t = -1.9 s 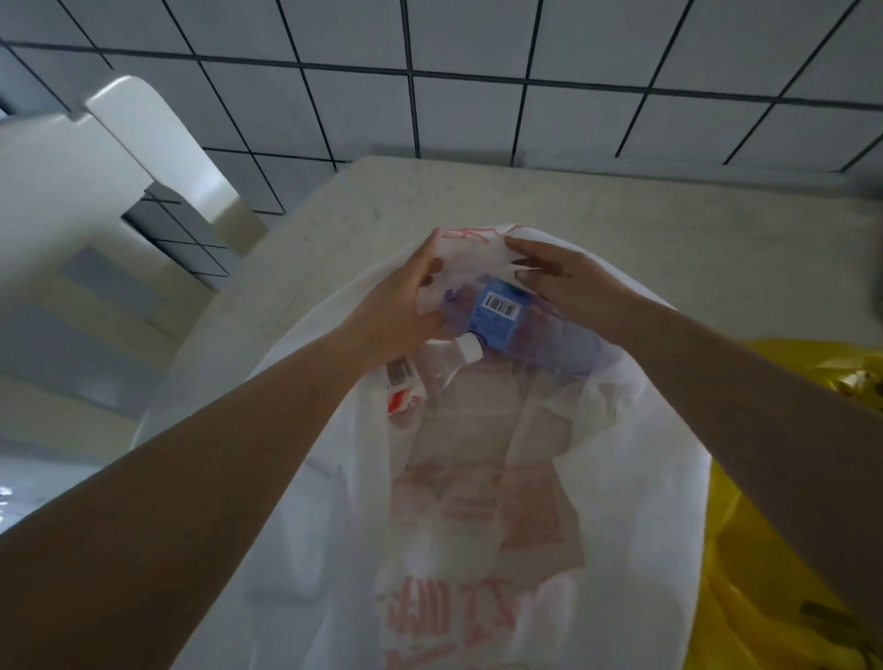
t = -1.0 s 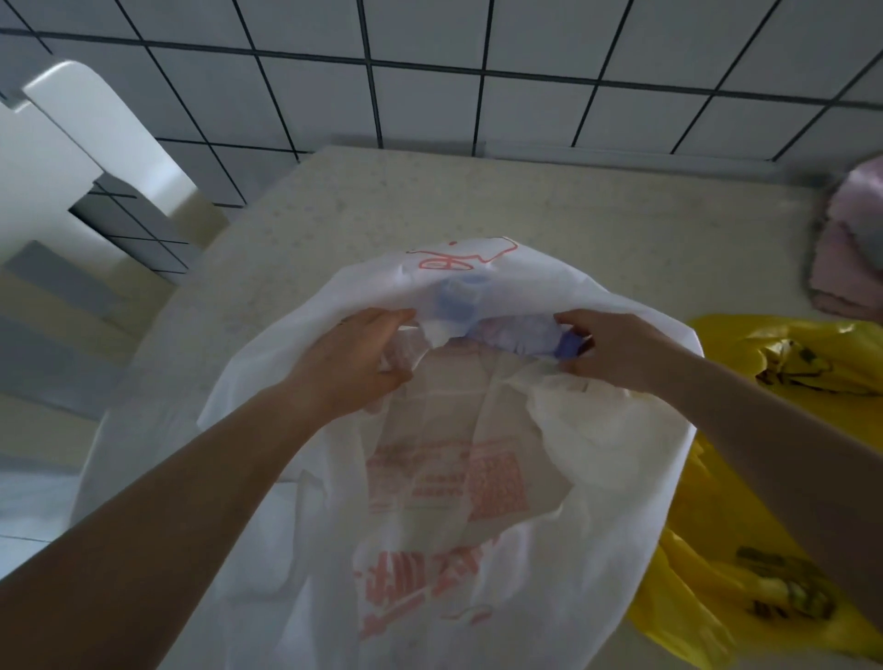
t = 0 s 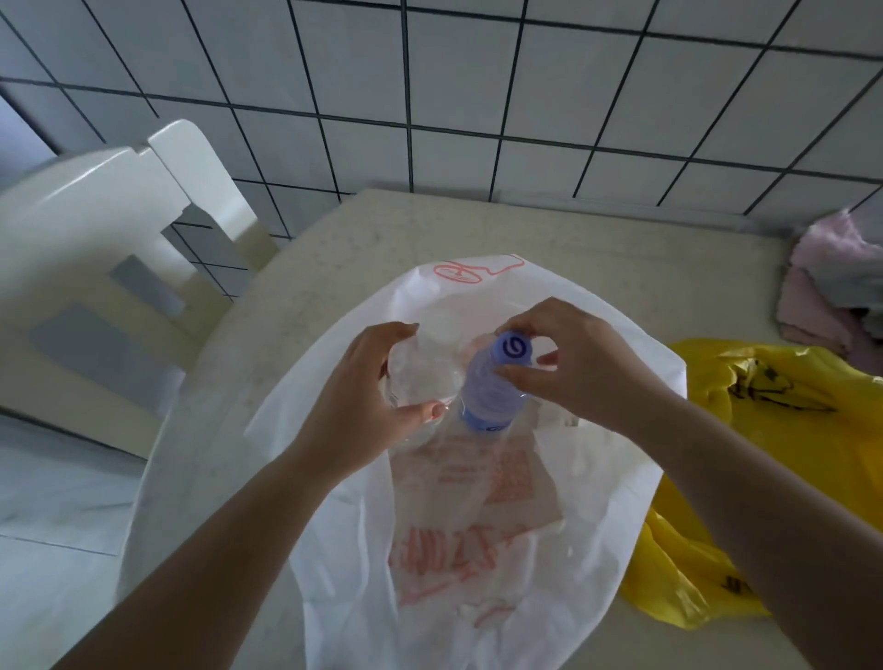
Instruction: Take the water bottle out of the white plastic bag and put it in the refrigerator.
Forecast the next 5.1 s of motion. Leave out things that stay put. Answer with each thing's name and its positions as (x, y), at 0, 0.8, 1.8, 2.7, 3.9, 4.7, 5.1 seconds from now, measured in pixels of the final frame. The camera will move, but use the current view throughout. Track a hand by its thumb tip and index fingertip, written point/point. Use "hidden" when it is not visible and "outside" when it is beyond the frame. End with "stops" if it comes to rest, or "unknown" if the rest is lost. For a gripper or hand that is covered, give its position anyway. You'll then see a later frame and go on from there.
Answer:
clear water bottle with white cap and red label: (422, 376) (379, 452) hidden hidden hidden outside outside
blue water bottle with blue cap: (495, 384) (483, 425) hidden hidden hidden outside outside
left hand: (440, 412)/(420, 333) (423, 456)/(376, 381) unknown
right hand: (498, 371)/(497, 337) (467, 448)/(485, 354) unknown

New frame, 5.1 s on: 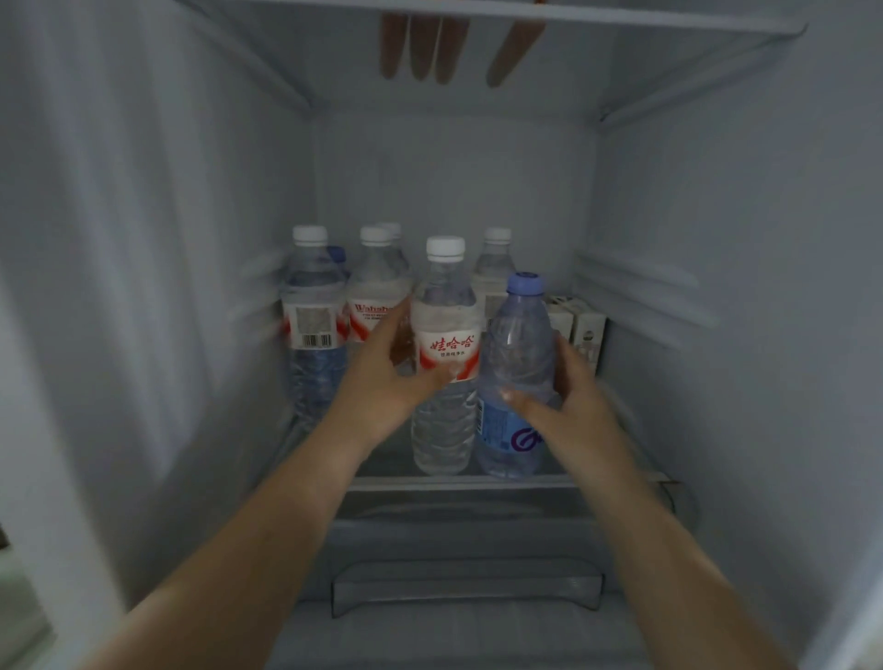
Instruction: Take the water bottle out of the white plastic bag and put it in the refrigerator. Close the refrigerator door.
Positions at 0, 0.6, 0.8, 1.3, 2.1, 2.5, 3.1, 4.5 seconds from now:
clear water bottle with white cap and red label: (446, 359) (443, 351) (440, 342) (435, 332) stops
blue water bottle with blue cap: (517, 378) (511, 369) (503, 358) (495, 349) stops
left hand: (467, 368)/(432, 299) (439, 420)/(433, 372) (439, 405)/(430, 358) (430, 392)/(410, 363) (445, 479)/(430, 442) outside unknown
right hand: (497, 386)/(530, 325) (487, 436)/(516, 373) (480, 423)/(504, 365) (474, 414)/(501, 363) (485, 446)/(538, 374) outside unknown

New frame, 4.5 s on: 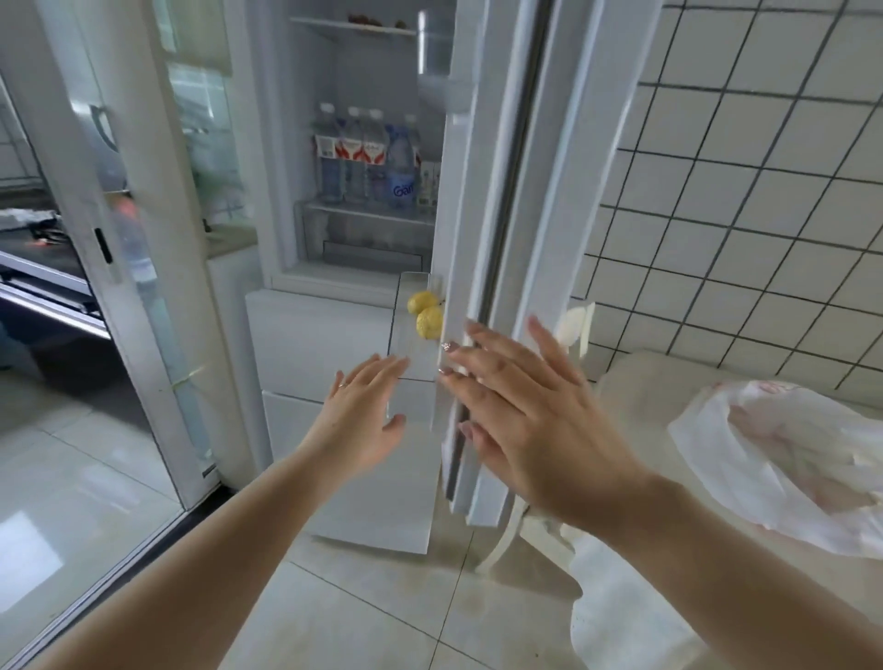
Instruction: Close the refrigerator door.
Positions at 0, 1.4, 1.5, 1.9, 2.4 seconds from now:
white refrigerator door: (545, 221) (312, 128) (316, 126) (348, 133) (351, 139)
left hand: (402, 410)/(407, 349) (197, 251)/(170, 211) (197, 244)/(174, 207) (229, 219)/(207, 194) (244, 209)/(238, 186)
right hand: (471, 408)/(448, 362) (244, 231)/(210, 196) (245, 225)/(212, 193) (259, 202)/(243, 184) (276, 199)/(258, 182)

